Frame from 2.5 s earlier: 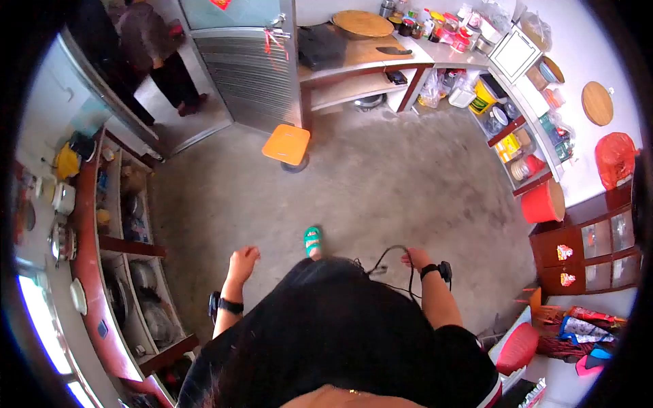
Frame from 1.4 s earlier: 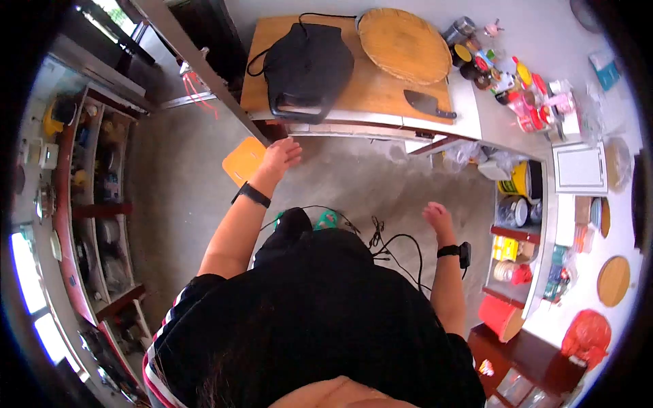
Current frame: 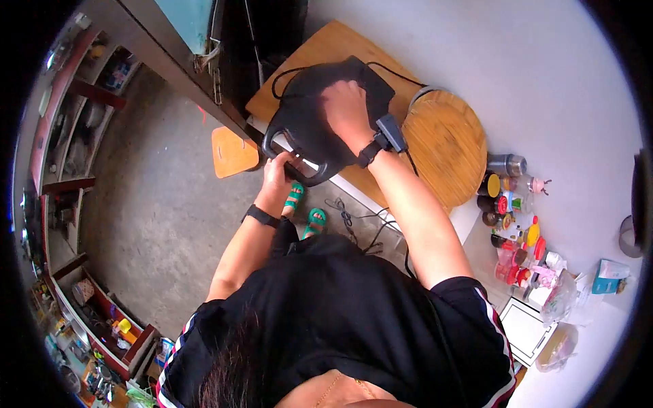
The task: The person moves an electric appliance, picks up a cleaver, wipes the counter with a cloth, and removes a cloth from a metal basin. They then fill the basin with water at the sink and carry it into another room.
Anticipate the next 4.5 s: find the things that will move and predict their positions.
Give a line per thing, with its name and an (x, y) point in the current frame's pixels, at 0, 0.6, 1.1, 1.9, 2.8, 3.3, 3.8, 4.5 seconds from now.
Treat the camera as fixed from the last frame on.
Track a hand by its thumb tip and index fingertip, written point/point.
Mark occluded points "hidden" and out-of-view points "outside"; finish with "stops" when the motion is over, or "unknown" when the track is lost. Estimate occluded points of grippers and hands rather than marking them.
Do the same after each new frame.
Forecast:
black electric griddle: (329, 114) (302, 187) (257, 294) (222, 328) (245, 340) (235, 355) (229, 358) (242, 347)
left hand: (290, 157)/(290, 150) (268, 240)/(270, 236) (240, 327)/(243, 327) (228, 376)/(229, 377) (236, 374)/(235, 373) (234, 366)/(234, 363) (233, 366)/(232, 364) (235, 356)/(233, 352)
right hand: (330, 100)/(327, 96) (291, 235)/(288, 228) (270, 351)/(259, 348) (281, 343)/(286, 337) (302, 315)/(300, 298) (275, 352)/(258, 352) (285, 360)/(265, 361) (301, 349)/(289, 340)

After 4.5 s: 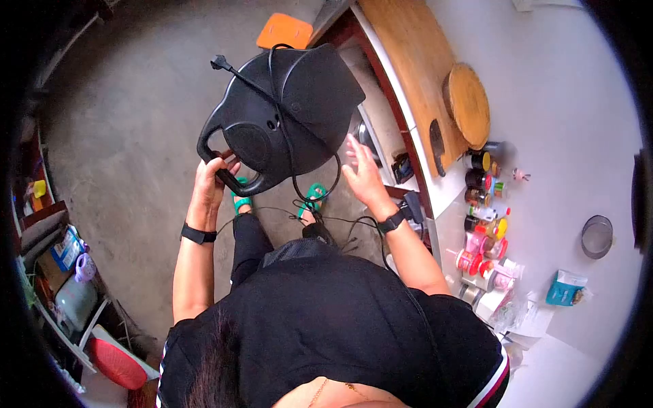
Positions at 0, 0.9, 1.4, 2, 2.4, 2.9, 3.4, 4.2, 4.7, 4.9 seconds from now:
black electric griddle: (284, 114) (293, 117) (343, 105) (362, 115) (362, 115) hidden hidden hidden hidden hidden
cleaver with black handle: (437, 145) (437, 145) (437, 145) (437, 145) (399, 131) (355, 79) (179, 21) (94, 26) hidden hidden
left hand: (224, 160)/(223, 157) (269, 137)/(270, 134) (331, 111)/(331, 111) (306, 151)/(308, 157) (224, 170)/(228, 172) (143, 186)/(155, 181) (57, 221)/(63, 213) unknown
right hand: (348, 168)/(352, 136) (377, 212)/(383, 195) (374, 232)/(378, 222) (408, 193)/(414, 183) (412, 161)/(421, 155) (342, 127)/(359, 117) (100, 88)/(108, 63) unknown

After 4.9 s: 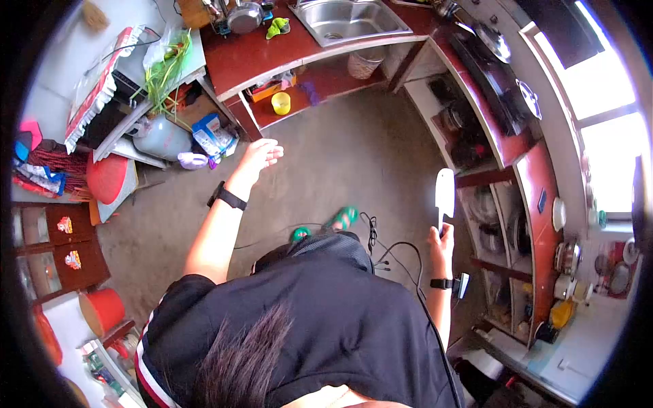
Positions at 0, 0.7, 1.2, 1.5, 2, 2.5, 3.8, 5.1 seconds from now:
cleaver with black handle: (445, 198) (445, 78) (411, 38) (392, 26) (376, 7) outside (509, 155) (523, 182)
green and grey dishcloth: (279, 28) (279, 28) (280, 25) (286, 39) (358, 5) outside (444, 44) (502, 119)
left hand: (272, 141)/(277, 141) (312, 37)/(310, 38) (291, 18)/(281, 12) (294, 26)/(287, 28) outside outside (451, 36)/(452, 35) (518, 107)/(517, 109)
right hand: (434, 225)/(439, 223) (454, 89)/(458, 87) (419, 34)/(423, 32) (403, 20)/(406, 18) (395, 6)/(395, 1) outside (515, 143)/(512, 143) (526, 171)/(525, 170)

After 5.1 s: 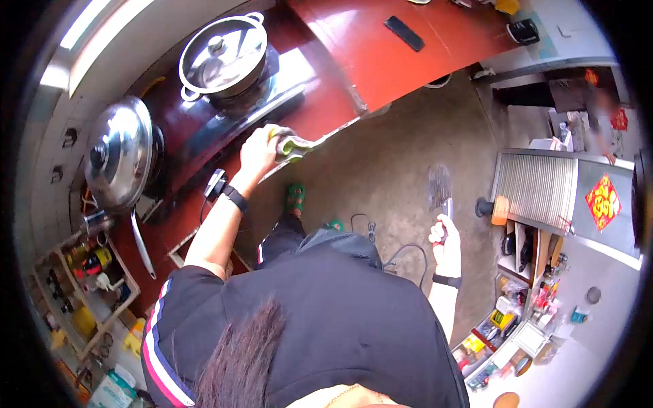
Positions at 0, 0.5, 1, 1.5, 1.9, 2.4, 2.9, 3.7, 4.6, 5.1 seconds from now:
cleaver with black handle: (441, 191) (456, 229) (458, 191) (468, 156) (484, 197) (462, 325) outside outside hidden hidden
green and grey dishcloth: (291, 145) (362, 39) (332, 17) stops
left hand: (279, 134)/(280, 130) (367, 22)/(372, 9) (339, 97)/(342, 99) (344, 112)/(347, 112) (378, 135)/(380, 136) (433, 211)/(433, 212) (431, 263)/(428, 264) (403, 332)/(402, 328) (406, 329)/(402, 328) (451, 293)/(447, 293)
right hand: (445, 217)/(442, 219) (455, 249)/(451, 250) (461, 217)/(453, 216) (479, 198)/(462, 188) (489, 235)/(477, 227) (453, 341)/(452, 338) outside outside outside outside

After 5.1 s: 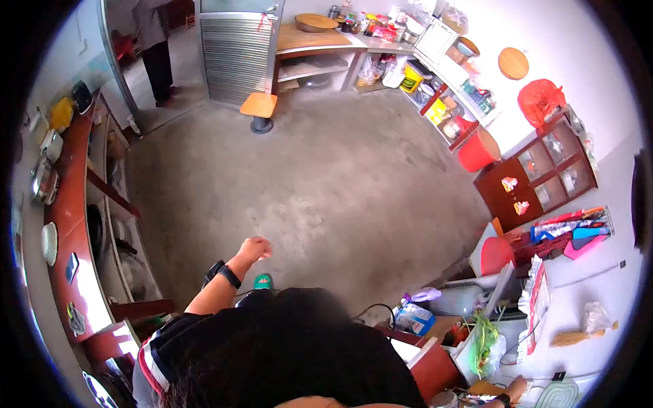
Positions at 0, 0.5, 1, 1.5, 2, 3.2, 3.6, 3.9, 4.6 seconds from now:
round woven bamboo lid: (316, 21) (316, 21) (316, 21) (316, 21) (316, 21) (365, 15) (351, 18) (328, 26) (320, 22)
large metal basin: hidden hidden hidden hidden hidden (315, 16) (316, 25) (317, 33) (319, 35)
white cloth with steamer rack: hidden hidden hidden hidden hidden (316, 17) (319, 24) (320, 31) (319, 44)
left hand: (267, 243)/(270, 245) (244, 168)/(247, 170) (266, 103)/(267, 106) (284, 51)/(285, 54) (303, 33)/(304, 35) (315, 22)/(315, 24) (313, 30)/(313, 33) (318, 38)/(317, 41) (319, 42)/(319, 46)
right hand: (514, 378)/(517, 379) (474, 223)/(476, 225) (385, 77)/(383, 79) (348, 34)/(346, 37) (335, 24)/(334, 26) (381, 24)/(379, 25) (367, 26)/(365, 27) (341, 31)/(340, 32) (313, 38)/(307, 36)

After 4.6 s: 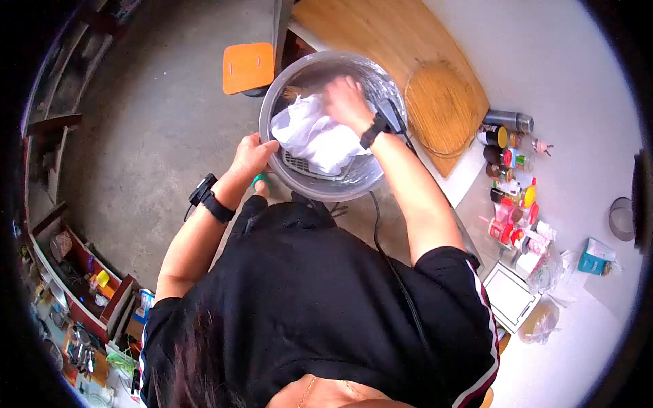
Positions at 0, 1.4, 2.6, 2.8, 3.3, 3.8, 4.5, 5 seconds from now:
large metal basin: (333, 125) (293, 105) (88, 136) (72, 148) (50, 122) (45, 109) (43, 113) (41, 117)
white cloth with steamer rack: (316, 135) (406, 35) (397, 31) stops
left hand: (274, 145)/(274, 146) (255, 154)/(262, 155) (88, 194)/(95, 184) (84, 201)/(88, 190) (52, 168)/(55, 159) (43, 155)/(46, 144) (42, 157)/(45, 144) (40, 161)/(41, 148)
right hand: (331, 108)/(330, 90) (423, 43)/(415, 44) (132, 105)/(136, 107) (101, 120)/(109, 122) (75, 76)/(84, 73) (71, 75)/(79, 69) (65, 88)/(70, 84) (64, 90)/(68, 85)

